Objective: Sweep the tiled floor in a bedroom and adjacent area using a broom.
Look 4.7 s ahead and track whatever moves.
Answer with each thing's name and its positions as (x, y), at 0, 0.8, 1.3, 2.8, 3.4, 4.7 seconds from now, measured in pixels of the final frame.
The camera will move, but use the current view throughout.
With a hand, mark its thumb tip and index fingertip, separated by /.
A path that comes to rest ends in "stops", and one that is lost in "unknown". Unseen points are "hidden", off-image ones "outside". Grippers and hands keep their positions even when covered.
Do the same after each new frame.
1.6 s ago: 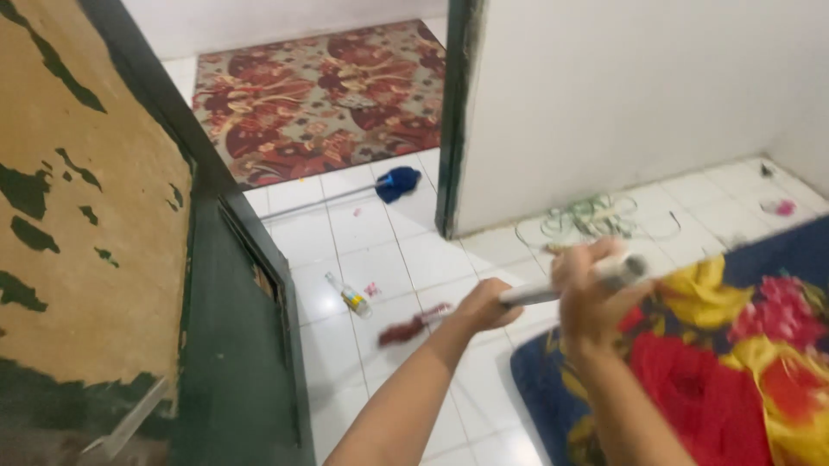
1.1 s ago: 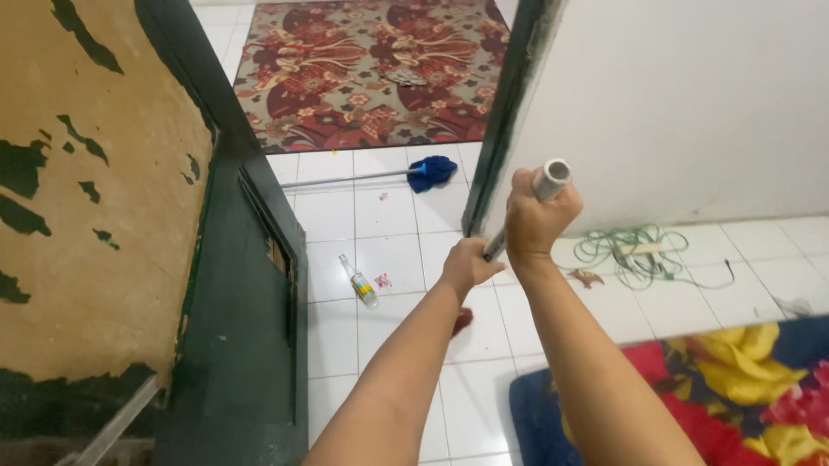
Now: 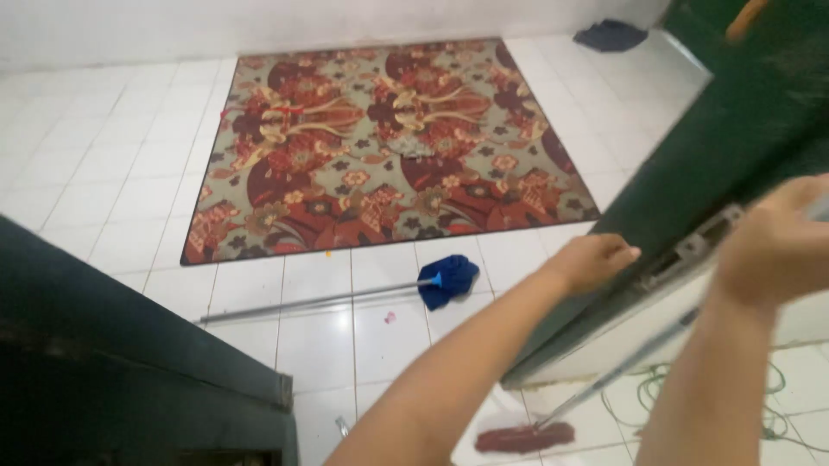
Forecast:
left hand: (633, 246)/(622, 240) (366, 242)/(347, 242) (347, 259)/(328, 284) (454, 62)/(460, 72) (195, 50)/(194, 36) outside

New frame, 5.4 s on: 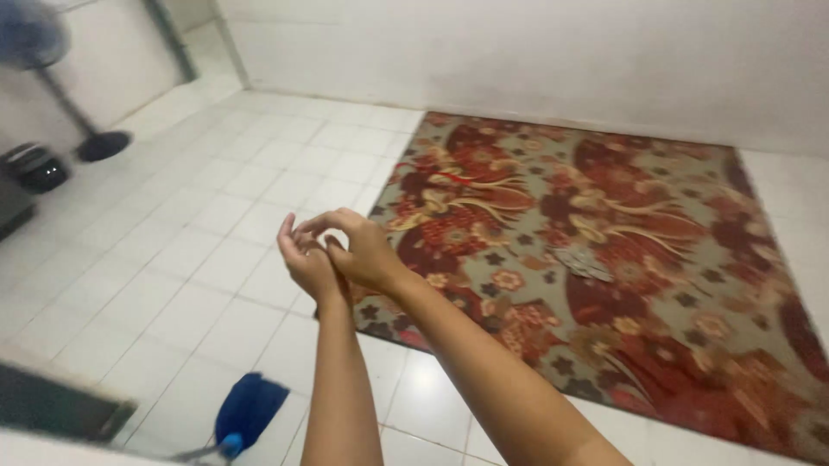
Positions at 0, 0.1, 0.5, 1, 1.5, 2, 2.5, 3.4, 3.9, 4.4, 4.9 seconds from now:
left hand: (306, 241)/(290, 220) (390, 230)/(369, 205) outside outside unknown
right hand: (325, 249)/(304, 234) (402, 232)/(392, 211) outside outside unknown

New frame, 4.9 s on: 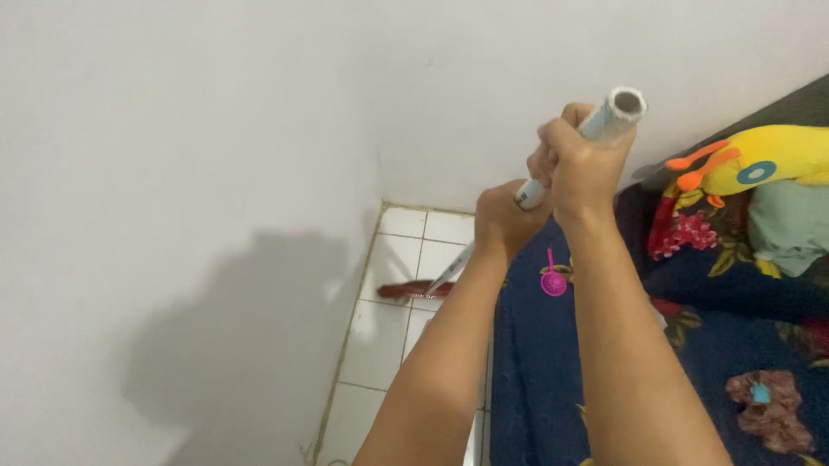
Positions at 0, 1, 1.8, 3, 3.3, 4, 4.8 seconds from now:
left hand: (552, 193)/(536, 199) (464, 269)/(445, 253) (448, 342)/(430, 324) (727, 323)/(671, 288) (613, 297)/(579, 275) (462, 313)/(444, 285) (393, 355)/(391, 329)
right hand: (544, 132)/(571, 159) (453, 200)/(466, 193) (490, 164)/(516, 156) (654, 96)/(647, 114) (664, 142)/(665, 154) (528, 178)/(547, 194) (445, 180)/(465, 175)

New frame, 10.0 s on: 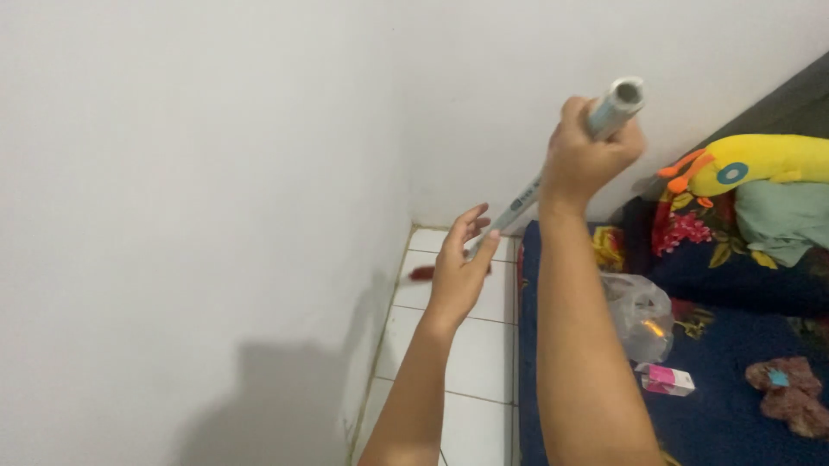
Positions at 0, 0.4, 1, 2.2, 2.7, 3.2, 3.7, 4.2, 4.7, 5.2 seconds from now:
left hand: (496, 235)/(485, 207) (433, 321)/(437, 291) (529, 433)/(509, 432) outside outside outside unknown
right hand: (572, 102)/(571, 122) (471, 293)/(475, 309) (483, 408)/(519, 456) unknown

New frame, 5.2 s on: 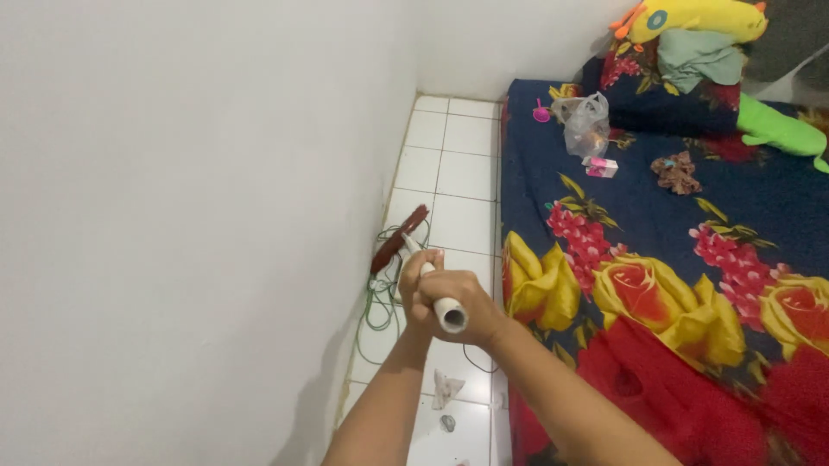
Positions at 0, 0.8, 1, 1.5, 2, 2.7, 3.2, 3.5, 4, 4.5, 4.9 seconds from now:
left hand: (444, 257)/(434, 257) (434, 335)/(427, 309) (428, 314)/(409, 274) (476, 275)/(473, 270) (547, 179)/(534, 170) (528, 203)/(516, 196) (587, 252)/(569, 262) (580, 249)/(560, 248) (496, 237)/(494, 234) (482, 183)/(488, 167) (490, 104)/(455, 58)
right hand: (420, 304)/(434, 305) (391, 381)/(404, 382) (403, 288)/(411, 292) (459, 266)/(466, 277) (549, 106)/(556, 141) (512, 154)/(529, 179) (616, 183)/(641, 200) (595, 231)/(601, 262) (498, 218)/(493, 233) (495, 169)/(490, 177) outside/(490, 16)

